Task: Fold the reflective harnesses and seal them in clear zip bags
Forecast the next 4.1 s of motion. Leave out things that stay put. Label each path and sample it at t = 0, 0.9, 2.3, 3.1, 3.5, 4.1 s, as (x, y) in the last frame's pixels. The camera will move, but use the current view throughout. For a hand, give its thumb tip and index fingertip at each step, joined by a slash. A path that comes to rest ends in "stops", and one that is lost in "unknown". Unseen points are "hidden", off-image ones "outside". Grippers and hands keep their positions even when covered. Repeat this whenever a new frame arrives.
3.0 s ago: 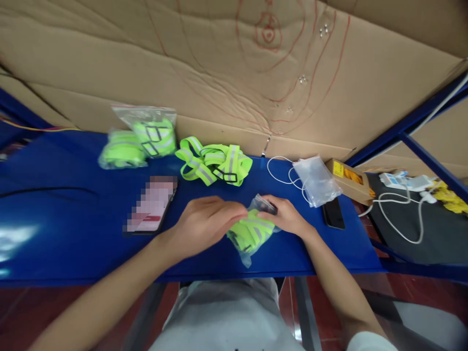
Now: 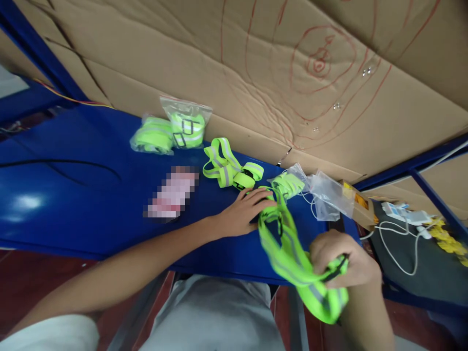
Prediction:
green reflective harness with black buckle: (296, 258) (299, 233) (305, 242) (305, 255) (298, 245) (288, 236)
left hand: (263, 222)/(277, 204) (259, 223)/(272, 197) (277, 222)/(291, 218) (301, 215)/(304, 203) (303, 205)/(304, 209) (291, 216)/(291, 211)
right hand: (320, 257)/(303, 253) (286, 232)/(278, 214) (310, 219)/(298, 212) (328, 221)/(310, 207) (312, 228)/(309, 201) (301, 222)/(291, 198)

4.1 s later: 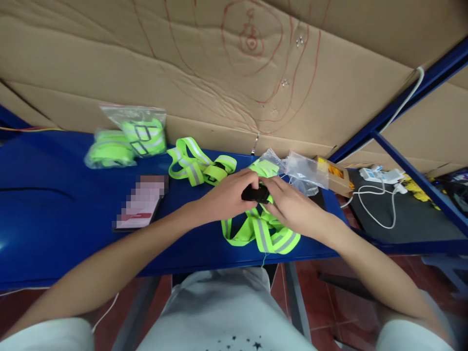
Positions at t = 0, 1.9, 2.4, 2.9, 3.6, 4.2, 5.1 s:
green reflective harness with black buckle: (261, 219) (236, 178) (247, 192) (249, 197) (238, 212) (236, 212) (240, 207)
right hand: (266, 203)/(254, 183) (394, 174)/(378, 181) (416, 181)/(412, 167) (351, 188)/(355, 181) (255, 200)/(244, 178) (255, 200)/(245, 177) (252, 200)/(258, 152)

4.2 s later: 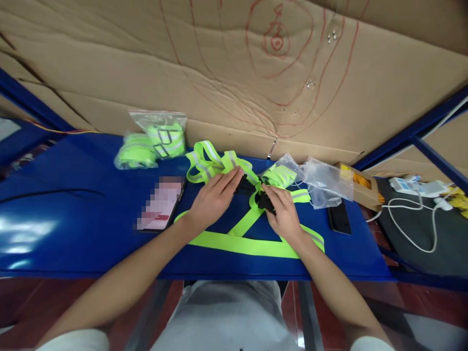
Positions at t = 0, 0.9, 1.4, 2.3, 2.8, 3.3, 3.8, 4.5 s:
green reflective harness with black buckle: (251, 220) (258, 220) (254, 220) (256, 210) (261, 212) (267, 214) (263, 217) (257, 223)
left hand: (232, 191)/(248, 172) (257, 224)/(265, 174) (254, 216)/(249, 217) (266, 192)/(258, 177) (281, 209)/(273, 185) (280, 204)/(281, 191) (283, 223)/(284, 209) (256, 205)/(281, 212)
right hand: (270, 208)/(261, 184) (271, 212)/(281, 160) (268, 220)/(261, 212) (261, 195)/(254, 179) (267, 200)/(269, 182) (282, 200)/(273, 189) (262, 202)/(257, 187) (284, 223)/(260, 214)

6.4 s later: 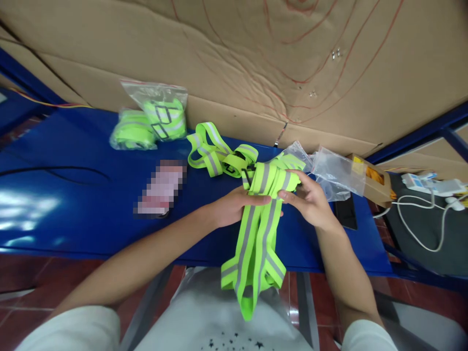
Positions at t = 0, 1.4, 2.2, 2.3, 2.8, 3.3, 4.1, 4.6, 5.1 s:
green reflective harness with black buckle: (261, 219) (267, 211) (265, 198) (267, 197) (262, 198) (268, 200) (263, 192) (262, 190) (255, 191)
left hand: (275, 204)/(282, 198) (251, 197)/(278, 198) (270, 207)/(274, 186) (274, 212)/(277, 201) (280, 213)/(277, 196) (252, 195)/(278, 197) (270, 204)/(271, 181) unknown
right hand: (279, 195)/(279, 176) (277, 196)/(269, 186) (273, 199)/(280, 179) (274, 194)/(281, 177) (265, 197)/(274, 180) (280, 196)/(272, 185) (272, 191)/(270, 168) (267, 192)/(273, 177) (264, 206)/(255, 196)

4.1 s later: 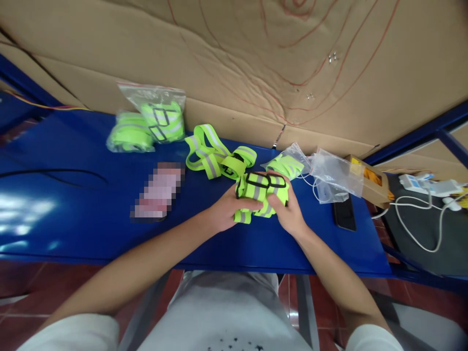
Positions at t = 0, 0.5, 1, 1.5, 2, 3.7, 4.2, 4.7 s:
green reflective harness with black buckle: (261, 194) (260, 191) (253, 193) (252, 184) (265, 197) hidden (259, 187) (259, 183)
clear zip bag: (338, 173) (338, 173) (338, 173) (338, 173) (335, 161) (278, 155) (274, 159) (265, 158)
right hand: (270, 193)/(268, 170) (264, 194)/(271, 179) (262, 208)/(253, 198) (275, 200)/(279, 165) (321, 167)/(319, 165) (270, 198)/(264, 196) (262, 201)/(269, 193) (259, 204)/(247, 200)

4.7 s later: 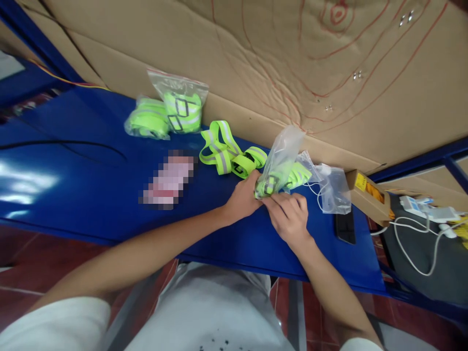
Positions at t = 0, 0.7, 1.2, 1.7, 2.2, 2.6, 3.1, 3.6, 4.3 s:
green reflective harness with black buckle: (269, 184) (265, 174) (268, 182) (270, 177) (272, 179) (270, 177) (264, 175) (267, 185) (254, 207)
clear zip bag: (280, 161) (266, 152) (265, 152) (261, 147) (253, 149) (255, 161) (259, 166) (268, 187) (259, 202)
left hand: (269, 195)/(264, 184) (276, 192)/(272, 175) (274, 185)/(279, 176) (275, 180)/(273, 172) (277, 187)/(278, 172) (281, 194)/(280, 181) (279, 194)/(274, 201) (289, 210)/(286, 214) (264, 179)/(264, 185)
right hand: (267, 205)/(257, 200) (272, 198)/(266, 190) (276, 185)/(273, 182) (277, 187)/(274, 178) (279, 187)/(277, 179) (276, 186)/(275, 180) (265, 193)/(268, 197) (276, 197)/(284, 178) (271, 201)/(272, 184)

